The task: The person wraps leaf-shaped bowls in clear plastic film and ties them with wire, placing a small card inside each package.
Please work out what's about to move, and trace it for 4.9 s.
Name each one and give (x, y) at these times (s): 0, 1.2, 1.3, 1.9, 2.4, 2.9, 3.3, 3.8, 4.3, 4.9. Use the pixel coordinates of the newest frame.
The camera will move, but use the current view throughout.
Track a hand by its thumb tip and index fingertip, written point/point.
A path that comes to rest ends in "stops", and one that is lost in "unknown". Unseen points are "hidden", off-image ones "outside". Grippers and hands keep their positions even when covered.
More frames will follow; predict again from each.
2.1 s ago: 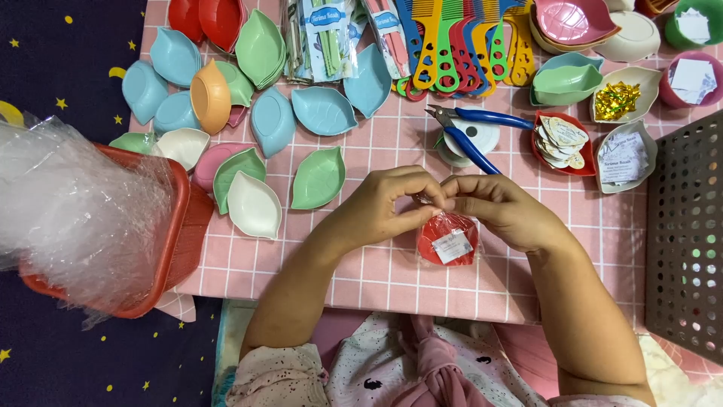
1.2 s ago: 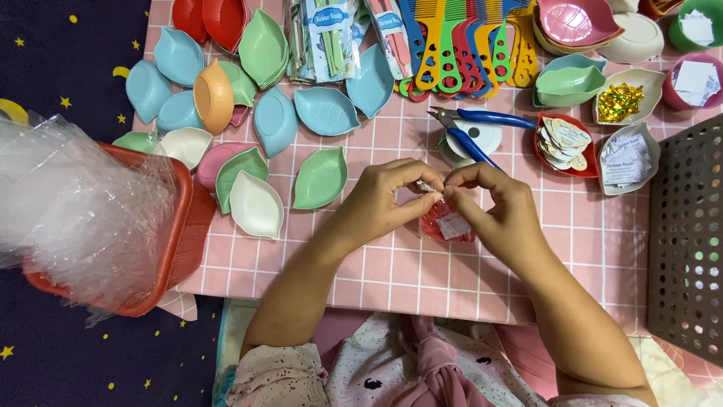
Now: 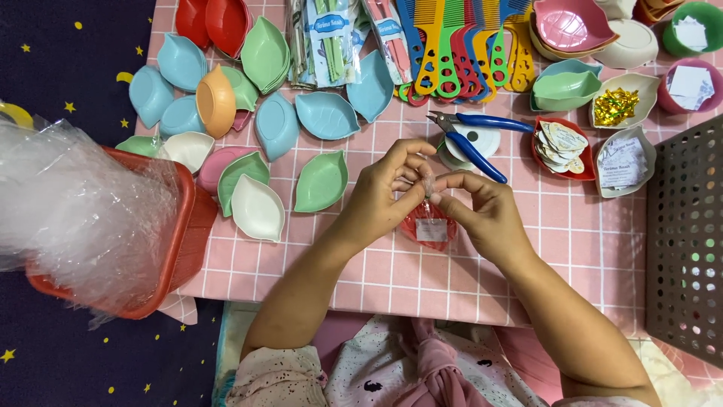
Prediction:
red leaf-shaped bowl wrapped in plastic with card: (429, 224) (434, 222) (434, 221) (429, 224) (433, 225) (431, 232) (444, 239) (432, 221) (440, 225) (432, 223)
left hand: (424, 184)/(431, 151) (431, 190)/(433, 176) (434, 195)/(436, 175) (434, 193)/(443, 174) (438, 187)/(444, 175) (435, 191)/(447, 192) (438, 196)/(447, 201) (437, 191)/(448, 194) (436, 173)/(436, 150) (448, 205)/(452, 177)
right hand: (431, 199)/(428, 189) (438, 196)/(438, 193) (439, 195)/(440, 190) (437, 186)/(435, 185) (445, 190)/(443, 189) (448, 195)/(444, 193) (447, 197)/(442, 194) (437, 195)/(429, 188) (434, 196)/(436, 195) (447, 185)/(450, 168)

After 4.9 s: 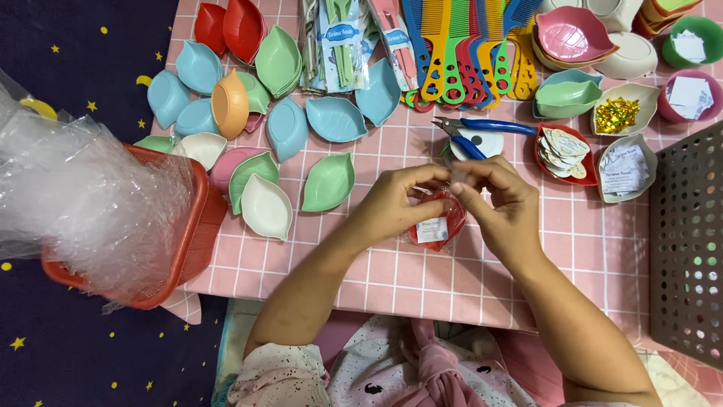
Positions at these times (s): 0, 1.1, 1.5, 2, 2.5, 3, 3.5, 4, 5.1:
red leaf-shaped bowl wrapped in plastic with card: (437, 222) (428, 218) (438, 230) (438, 218) (435, 220) (436, 217) (434, 217) (433, 202) (427, 212)
left hand: (453, 205)/(457, 178) (451, 196)/(455, 188) (455, 197)/(464, 179) (453, 190)/(462, 191) (449, 192)/(460, 189) (446, 188)/(457, 188) (447, 191)/(454, 187) (437, 173)/(440, 166) (433, 159)/(444, 155)
right hand: (452, 185)/(455, 168) (462, 176)/(461, 171) (454, 180)/(455, 176) (453, 180)/(453, 180) (454, 177)/(454, 177) (452, 179)/(453, 175) (457, 177)/(458, 173) (499, 164)/(531, 123) (436, 194)/(444, 165)

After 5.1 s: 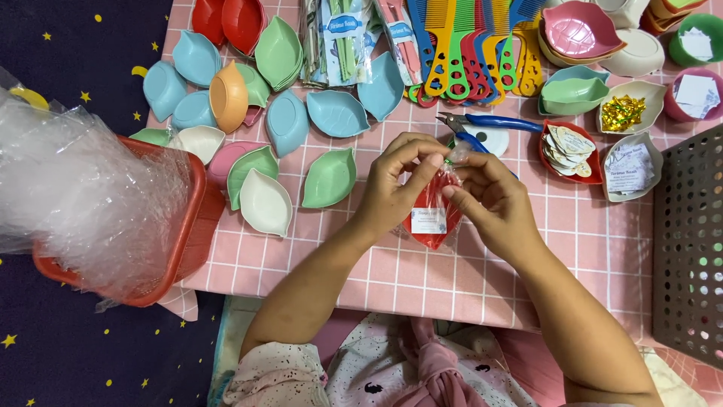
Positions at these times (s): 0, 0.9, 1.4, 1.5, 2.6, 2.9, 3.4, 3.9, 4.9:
red leaf-shaped bowl wrapped in plastic with card: (432, 210) (428, 170) (423, 170) (422, 170) (451, 200) (462, 208) (467, 215) (464, 210) (459, 209)
left hand: (440, 156)/(450, 151) (371, 131)/(402, 129) (401, 131)/(424, 135) (401, 131)/(425, 137) (423, 145)/(447, 158) (449, 164)/(472, 160) (438, 165)/(498, 203) (445, 158)/(482, 193) (459, 166)/(468, 189)
right hand: (441, 192)/(449, 162) (434, 214)/(450, 132) (434, 207)/(449, 134) (433, 205)/(450, 134) (497, 173)/(473, 181) (505, 172)/(474, 177) (509, 181)/(490, 197) (507, 182)/(486, 184) (490, 183)/(477, 166)

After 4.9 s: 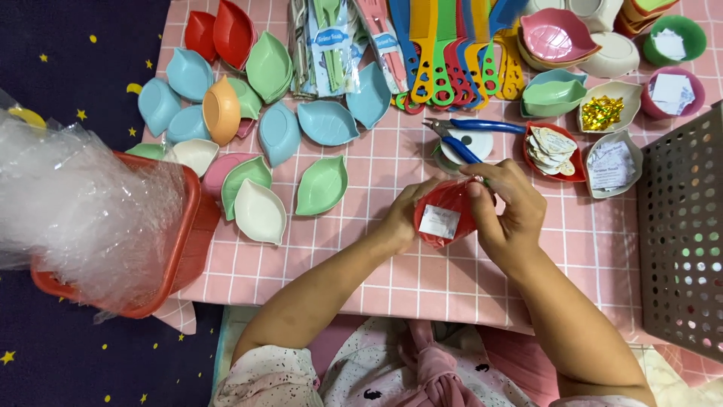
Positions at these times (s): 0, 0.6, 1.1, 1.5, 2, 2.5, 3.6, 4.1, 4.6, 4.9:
clear plastic bag: hidden hidden hidden hidden hidden hidden (349, 248) (433, 251) stops
orange leaf-shaped bowl: (221, 111) (221, 111) (221, 111) (221, 111) (221, 111) (221, 111) (221, 111) (221, 111) (224, 102) (225, 97)
left hand: (446, 170)/(455, 192) (449, 183)/(465, 191) (451, 186)/(467, 195) (454, 196)/(469, 203) (461, 200)/(466, 200) (183, 205)/(189, 194) (294, 226)/(307, 222) (401, 218)/(398, 185) (250, 82)/(233, 75) (251, 111)/(205, 96)

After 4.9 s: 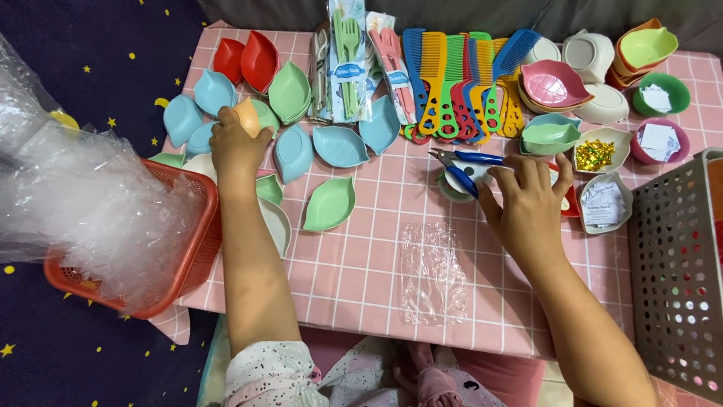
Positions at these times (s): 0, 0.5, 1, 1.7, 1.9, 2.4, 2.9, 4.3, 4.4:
orange leaf-shaped bowl: (246, 116) (254, 120) (303, 105) (428, 219) (428, 225) (413, 207) (414, 205) (325, 196) (325, 196)
small white printed card: hidden hidden hidden hidden hidden hidden (605, 199) (612, 182) (610, 182)
left hand: (269, 131)/(227, 115) (278, 132)/(233, 123) (333, 123)/(290, 85) (416, 211)/(435, 194) (421, 220)/(436, 199) (408, 190)/(417, 186) (407, 192)/(418, 186) (364, 167)/(357, 156) (362, 170)/(351, 162)
right hand: (484, 178)/(492, 171) (539, 152)/(545, 154) (646, 155)/(642, 153) (614, 220)/(612, 208) (605, 225)/(614, 211) (608, 219)/(612, 202) (624, 199)/(619, 203) (624, 191)/(619, 171) (624, 192)/(617, 172)

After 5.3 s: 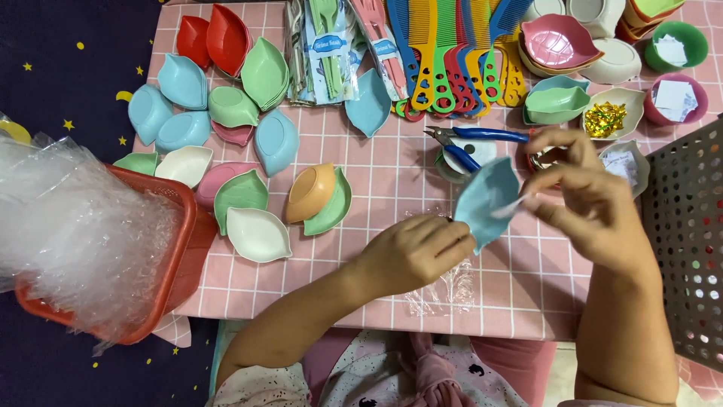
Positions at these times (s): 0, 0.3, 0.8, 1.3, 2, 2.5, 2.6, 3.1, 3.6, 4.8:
clear plastic bag: (441, 288) (441, 288) (441, 288) (438, 264) (451, 270) (429, 271) (430, 272) (429, 240) (443, 215) (435, 253)
blue leaf-shaped bowl: (487, 205) (497, 228) (523, 191) (515, 182) (489, 202) (454, 233) (450, 245) (428, 243) (440, 226) (429, 260)
small white printed card: (511, 208) (485, 228) (515, 177) (512, 168) (488, 188) (447, 233) (442, 244) (422, 241) (435, 223) (429, 271)
left hand: (456, 232)/(467, 239) (473, 257)/(475, 264) (429, 241)/(423, 203) (381, 227)/(411, 218) (445, 232)/(451, 231) (442, 219)/(448, 216) (447, 223)/(450, 219) (429, 198)/(432, 196) (414, 190)/(414, 187) (438, 210)/(440, 208)
right hand: (527, 205)/(522, 200) (494, 221)/(483, 217) (530, 172)/(559, 170) (523, 162)/(546, 141) (498, 185)/(505, 158) (467, 195)/(461, 194) (458, 206)/(459, 201) (459, 232)/(455, 236) (459, 197)/(461, 181) (491, 175)/(488, 179)

